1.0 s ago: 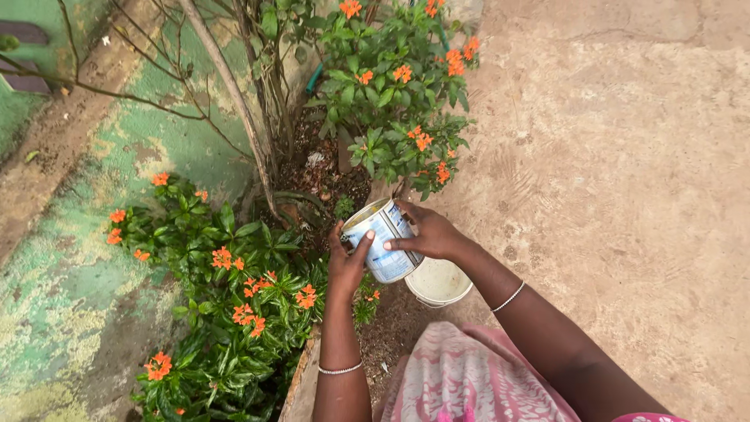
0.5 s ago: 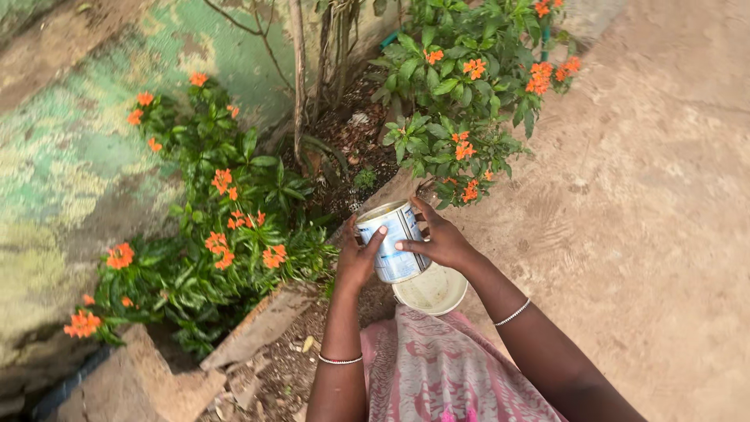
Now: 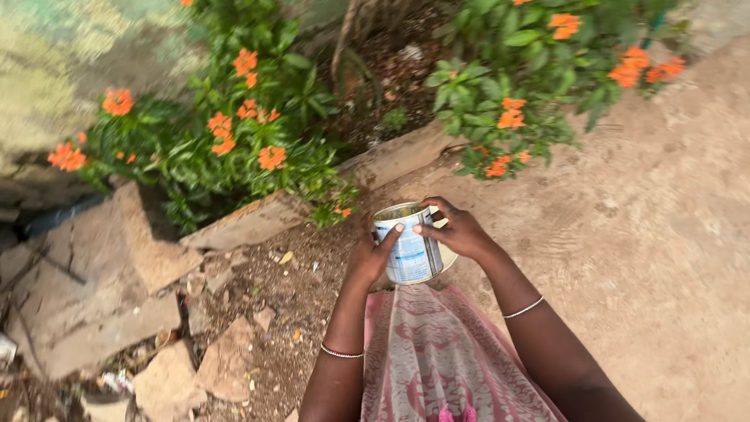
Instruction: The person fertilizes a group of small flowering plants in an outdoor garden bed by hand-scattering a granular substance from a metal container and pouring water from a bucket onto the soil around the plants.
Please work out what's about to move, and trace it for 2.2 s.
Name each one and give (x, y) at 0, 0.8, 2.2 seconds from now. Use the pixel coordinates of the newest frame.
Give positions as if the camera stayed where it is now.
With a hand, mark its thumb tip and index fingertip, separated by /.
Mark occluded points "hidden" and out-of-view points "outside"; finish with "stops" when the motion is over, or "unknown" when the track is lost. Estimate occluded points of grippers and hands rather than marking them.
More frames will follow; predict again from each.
metal can with blue and white label: (409, 244) (417, 264) (421, 252)
left hand: (399, 227)/(362, 211) (409, 252)/(395, 243) (432, 272)/(415, 258)
right hand: (414, 231)/(422, 203) (428, 250)/(437, 249) (422, 248)/(436, 252)

